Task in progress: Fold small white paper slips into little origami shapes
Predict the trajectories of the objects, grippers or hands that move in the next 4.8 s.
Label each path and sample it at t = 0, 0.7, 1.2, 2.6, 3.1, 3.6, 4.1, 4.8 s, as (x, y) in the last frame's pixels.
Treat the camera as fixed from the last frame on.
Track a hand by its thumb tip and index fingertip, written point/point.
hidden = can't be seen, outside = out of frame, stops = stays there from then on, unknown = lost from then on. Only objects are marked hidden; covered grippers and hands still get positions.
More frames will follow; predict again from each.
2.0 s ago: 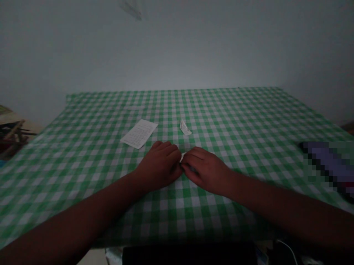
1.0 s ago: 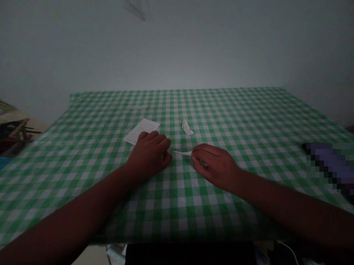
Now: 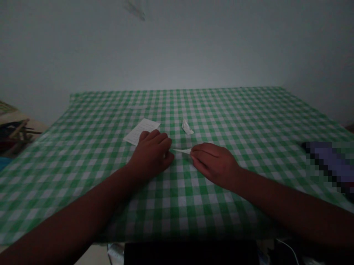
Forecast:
small white printed paper slip: (186, 152) (186, 155) (181, 155) (184, 160) stops
left hand: (168, 152)/(168, 154) (182, 158)/(180, 161) (172, 159)/(175, 157) (183, 170)/(187, 160) (180, 166)/(183, 158) (177, 162)/(183, 161) (185, 169)/(184, 164) (183, 170)/(186, 164)
right hand: (193, 160)/(188, 159) (188, 164)/(185, 167) (192, 165)/(188, 166) (189, 164)/(191, 160) (188, 164)/(186, 160) (189, 164)/(186, 161) (192, 154)/(192, 152) (189, 162)/(193, 158)

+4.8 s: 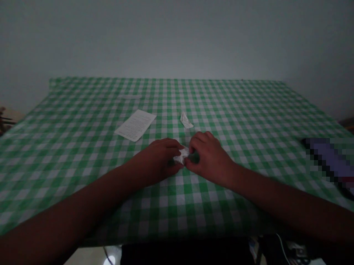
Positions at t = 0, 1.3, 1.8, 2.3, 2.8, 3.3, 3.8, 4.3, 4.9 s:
left hand: (181, 166)/(184, 160) (181, 164)/(184, 157) (181, 166)/(183, 157) (178, 168)/(184, 158) (180, 168)/(183, 157) (181, 171)/(184, 158) (175, 165)/(179, 159) (175, 164)/(180, 161) (176, 160)/(185, 156)
right hand: (188, 157)/(192, 154) (186, 160)/(189, 154) (190, 152)/(195, 149) (188, 156)/(194, 152) (192, 146)/(198, 145) (200, 144)/(199, 147) (191, 169)/(180, 162) (189, 170)/(180, 166) (186, 160)/(185, 160)

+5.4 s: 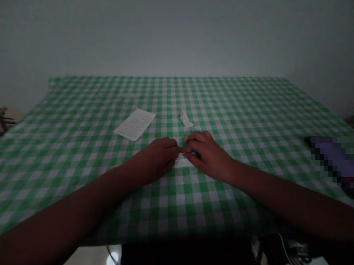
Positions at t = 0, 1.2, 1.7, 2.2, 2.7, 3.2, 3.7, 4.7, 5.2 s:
left hand: (175, 158)/(185, 155) (176, 155)/(175, 158) (172, 155)/(176, 156) (177, 162)/(179, 152) (172, 165)/(177, 156) (166, 160)/(178, 159) (165, 160)/(179, 159) (175, 161)/(178, 150) (174, 161)/(180, 149)
right hand: (186, 155)/(187, 156) (191, 161)/(178, 152) (193, 173)/(178, 160) (193, 171)/(177, 160) (192, 168)/(176, 153) (190, 176)/(175, 160) (184, 185)/(170, 171) (193, 163)/(178, 158) (199, 148)/(185, 143)

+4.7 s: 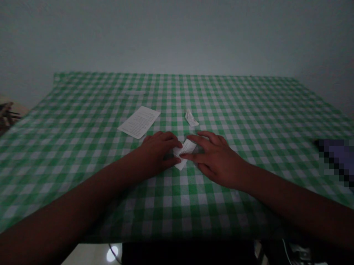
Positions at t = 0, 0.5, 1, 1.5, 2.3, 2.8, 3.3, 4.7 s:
small white printed paper slip: (185, 153) (184, 153) (190, 164) stops
left hand: (179, 161)/(182, 149) (178, 160)/(185, 149) (185, 169)/(189, 163) (185, 168)/(189, 155) (182, 164)/(189, 153) (180, 164)/(188, 159) (184, 165)/(190, 163) (184, 170)/(189, 163)
right hand: (198, 163)/(182, 158) (204, 148)/(189, 142) (198, 157)/(196, 157) (201, 167)/(191, 152) (199, 165)/(188, 150) (196, 155)/(188, 147) (191, 156)/(193, 151) (192, 155)/(197, 153)

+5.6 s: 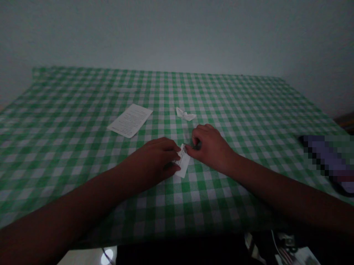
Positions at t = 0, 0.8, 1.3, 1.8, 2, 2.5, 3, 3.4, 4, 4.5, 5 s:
right hand: (187, 149)/(196, 148) (184, 162)/(194, 163) (186, 152)/(196, 152) (186, 161)/(194, 160) (183, 166)/(191, 165) (182, 168)/(192, 163) (182, 170)/(190, 166) (182, 172)/(190, 167) (187, 156)/(197, 154) (188, 144)/(200, 145) (190, 153)/(191, 145)

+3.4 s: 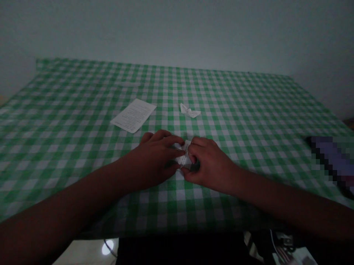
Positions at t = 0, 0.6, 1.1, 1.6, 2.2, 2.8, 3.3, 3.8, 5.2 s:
small white printed paper slip: (185, 157) (186, 157) (185, 157) (186, 156) (186, 157) (190, 148) (188, 146) (186, 150) (186, 149)
left hand: (176, 165)/(186, 159) (176, 165)/(186, 158) (176, 166)/(185, 157) (177, 166)/(183, 156) (183, 169)/(190, 148) (184, 152)/(183, 147) (177, 150)/(182, 147) (177, 157)/(178, 156) (177, 156)/(182, 155)
right hand: (184, 169)/(193, 164) (189, 153)/(200, 152) (191, 142)/(203, 142) (192, 150)/(194, 142) (192, 144)/(191, 140) (191, 152)/(191, 138) (199, 148)/(195, 147) (192, 158)/(192, 155) (194, 146)/(197, 145)

